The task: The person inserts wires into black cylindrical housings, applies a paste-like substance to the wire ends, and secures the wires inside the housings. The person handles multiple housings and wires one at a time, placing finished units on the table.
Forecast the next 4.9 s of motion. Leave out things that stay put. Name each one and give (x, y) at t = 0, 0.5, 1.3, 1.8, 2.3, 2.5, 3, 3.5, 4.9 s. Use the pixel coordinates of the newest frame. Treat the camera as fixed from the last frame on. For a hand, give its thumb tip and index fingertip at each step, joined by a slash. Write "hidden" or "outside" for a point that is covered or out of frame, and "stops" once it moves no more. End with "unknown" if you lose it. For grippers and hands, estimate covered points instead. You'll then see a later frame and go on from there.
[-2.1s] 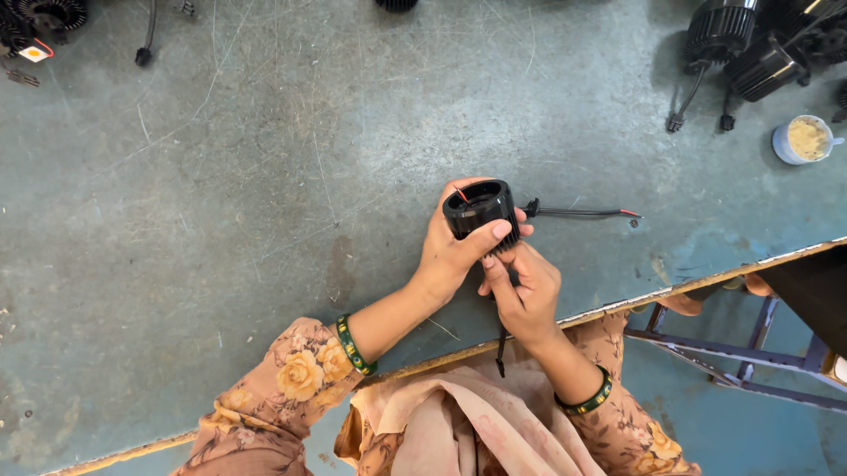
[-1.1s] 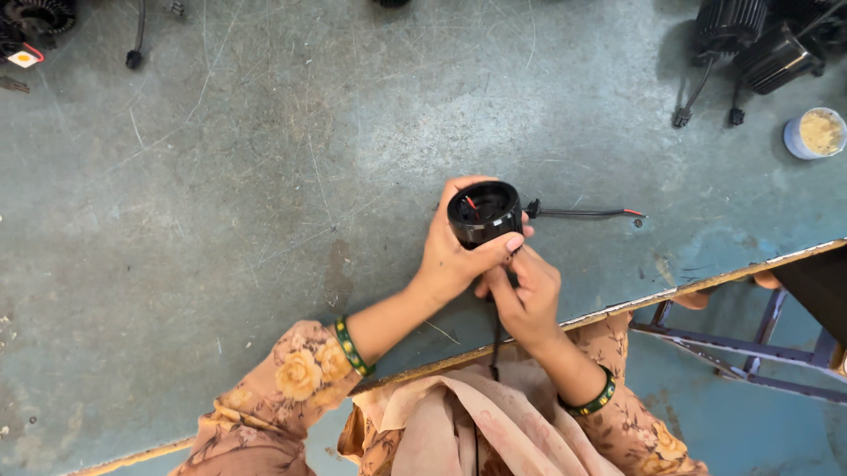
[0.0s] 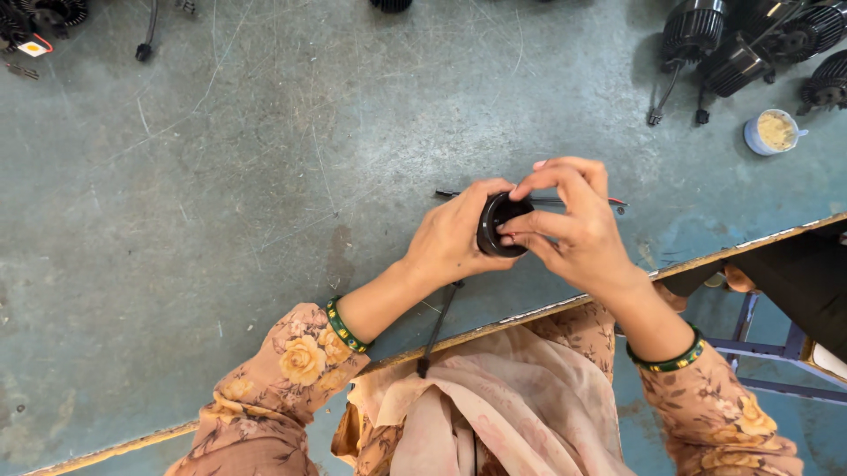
black cylindrical housing: (502, 225) (517, 235) (519, 250) (523, 251) (519, 254) (512, 248) (527, 248) (548, 268) (523, 247)
black cable with red tip and connector: (442, 315) (437, 321) (436, 330) (432, 331) (539, 246) (530, 245) (555, 247) (603, 257) (573, 217)
left hand: (517, 254)/(508, 185) (536, 269)/(524, 194) (536, 281)/(529, 209) (542, 290)/(529, 212) (537, 295)/(525, 222) (531, 284)/(519, 211) (545, 284)/(532, 211) (559, 307)/(548, 230) (540, 277)/(523, 206)
right hand: (511, 236)/(509, 227) (529, 241)/(530, 237) (531, 265)/(532, 246) (537, 257)/(533, 254) (549, 250)/(553, 231) (526, 276)/(524, 241) (542, 249)/(543, 245) (584, 254)/(592, 250) (560, 223)/(540, 234)

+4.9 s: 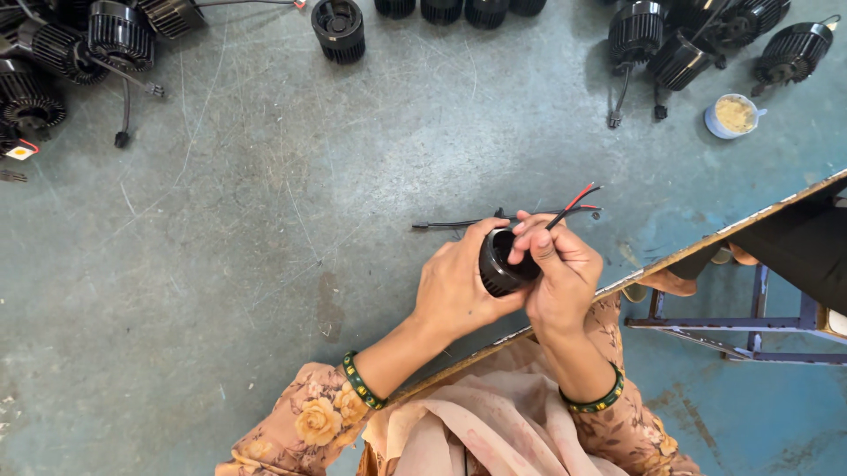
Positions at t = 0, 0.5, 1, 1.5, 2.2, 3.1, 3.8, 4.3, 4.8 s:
black cylindrical housing: (507, 260) (451, 224) (474, 223) (477, 223) (476, 220) (503, 233) (596, 195) (595, 201) (585, 159)
black cable with red tip and connector: (549, 225) (452, 233) (482, 230) (481, 230) (480, 226) (510, 233) (603, 196) (584, 195) (591, 153)
finned black housing with LED lead: (637, 30) (637, 30) (637, 30) (637, 30) (637, 30) (637, 30) (637, 30) (607, 42) (436, 119)
left hand: (528, 287)/(501, 221) (461, 223)/(456, 187) (487, 245)/(467, 191) (492, 248)/(471, 192) (488, 240)/(469, 187) (470, 246)/(483, 197) (537, 171)/(533, 136) (587, 73)/(606, 3) (442, 137)/(420, 86)
right hand: (537, 233)/(521, 246) (518, 234)/(517, 215) (538, 231)/(520, 230) (527, 235)/(516, 235) (515, 234)/(508, 233) (485, 256)/(513, 204) (568, 209)/(595, 178) (540, 213)/(574, 181) (551, 160)/(573, 132)

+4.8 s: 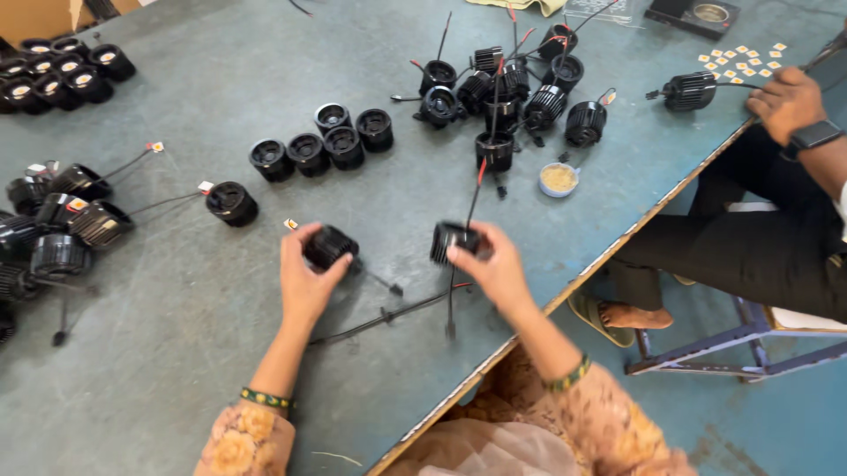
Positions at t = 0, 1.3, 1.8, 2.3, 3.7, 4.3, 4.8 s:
black cylindrical housing: (457, 245) (501, 146) stops
black cable with red tip and connector: (463, 238) (502, 129) stops
black cable with red tip and connector: (394, 313) (394, 313) hidden hidden (387, 317) (407, 325) (444, 301)
finned black housing with LED lead: (330, 247) (356, 264) (360, 246) (314, 201) outside hidden hidden
finned black housing with LED lead: (586, 122) (603, 69) (388, 218) (328, 200) outside hidden hidden
left hand: (353, 256)/(321, 222) (374, 277)/(361, 247) (394, 255)/(366, 216) (353, 203)/(328, 185) (64, 288)/(8, 275) (301, 181)/(236, 143) (460, 207)/(393, 130)
right hand: (445, 250)/(462, 221) (617, 44)/(594, 46) (387, 234)/(390, 182) (390, 220)/(384, 182) (405, 316)/(401, 306) (437, 342)/(435, 314) (469, 311)/(466, 304)

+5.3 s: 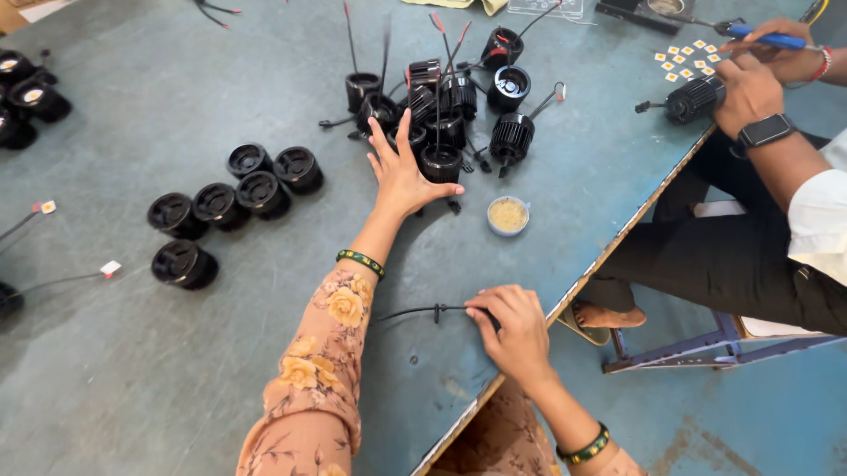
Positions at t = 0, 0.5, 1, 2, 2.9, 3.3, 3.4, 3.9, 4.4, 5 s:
black cylindrical housing: (441, 163) (474, 114) (504, 77) (502, 76) hidden hidden hidden hidden hidden hidden
black cable with red tip and connector: (438, 139) (477, 94) (488, 82) (509, 60) hidden hidden hidden hidden hidden hidden
black cable with red tip and connector: (447, 308) (467, 306) (478, 318) (467, 312) (494, 253) (527, 238) (527, 240) (488, 253) (468, 280) (438, 317)
finned black housing with LED lead: (511, 136) (511, 136) (511, 136) (511, 136) outside outside outside outside stops
bunch of wired black housings: (430, 103) (461, 63) (491, 32) (493, 26) (496, 80) stops
left hand: (462, 194)/(401, 109) (488, 149)/(448, 60) (515, 108)/(491, 26) (496, 53)/(462, 36) (36, 358)/outside (18, 409)/outside (31, 396)/outside (132, 315)/(54, 308) (466, 286)/(463, 270) (435, 332)/(441, 352)
right hand: (470, 310)/(472, 304) (491, 314)/(493, 309) (501, 325)/(505, 320) (491, 321)/(495, 315) (532, 274)/(533, 271) (556, 256)/(558, 252) (550, 254)/(553, 252) (514, 271)/(516, 265) (482, 287)/(483, 282) (451, 287)/(436, 276)

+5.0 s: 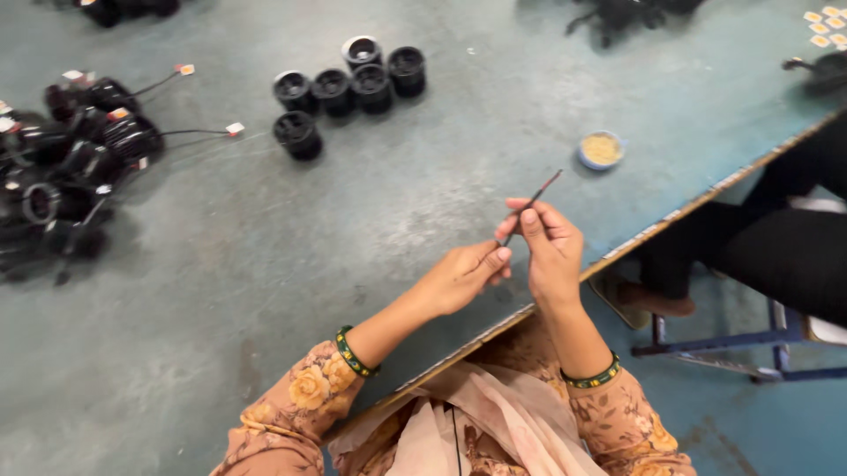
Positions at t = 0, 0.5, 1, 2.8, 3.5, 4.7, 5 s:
black cable with red tip and connector: (508, 238) (545, 272) (569, 273) (509, 300) (505, 294) (481, 292) (474, 297)
empty black cylindrical housing: (298, 135) (298, 135) (298, 135) (298, 135) (302, 135) (393, 186) (393, 186)
empty black cylindrical housing: (363, 54) (363, 54) (363, 54) (363, 54) (363, 54) (344, 61) (343, 93)
empty black cylindrical housing: (406, 71) (406, 71) (406, 71) (406, 71) (406, 71) (384, 61) (383, 100)
left hand: (502, 251)/(500, 274) (489, 328)/(496, 351) (486, 309)/(497, 284) unknown
right hand: (529, 211)/(515, 200) (579, 215)/(566, 221) (600, 225)/(595, 211) (506, 244)/(498, 239) (499, 243)/(499, 220) (471, 277)/(466, 262) (462, 275)/(456, 261)

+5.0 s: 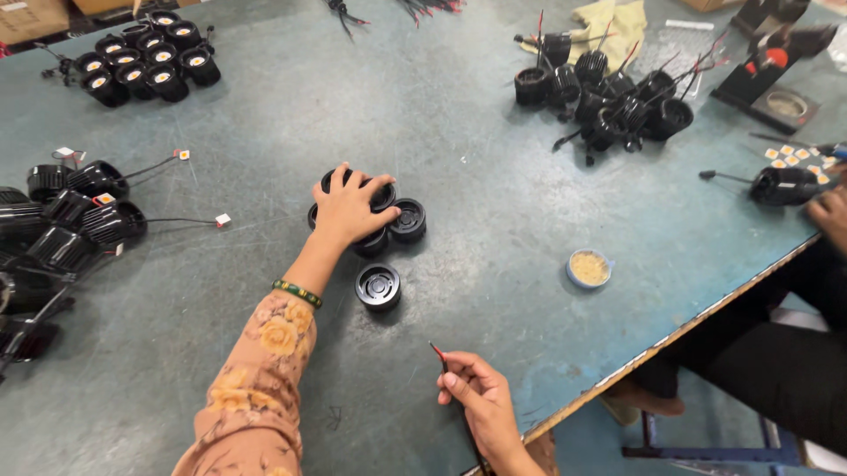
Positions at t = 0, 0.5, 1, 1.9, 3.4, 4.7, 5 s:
black cable with red tip and connector: (461, 403) (460, 382) (479, 375) (495, 361) (530, 374) (624, 256) (618, 257)
empty black cylindrical housing: (340, 184) (340, 214) stops
empty black cylindrical housing: (379, 193) (378, 220) stops
left hand: (397, 215)/(390, 180) (407, 283)/(406, 256) (442, 347)/(445, 339) (439, 335)/(444, 336) outside (438, 349)/(446, 345) (440, 349)/(447, 346)
right hand: (449, 378)/(443, 360) (453, 365)/(449, 348) (470, 355)/(463, 347) (477, 353)/(473, 344) (517, 341)/(519, 331) (633, 252)/(629, 257) (625, 253)/(623, 259)

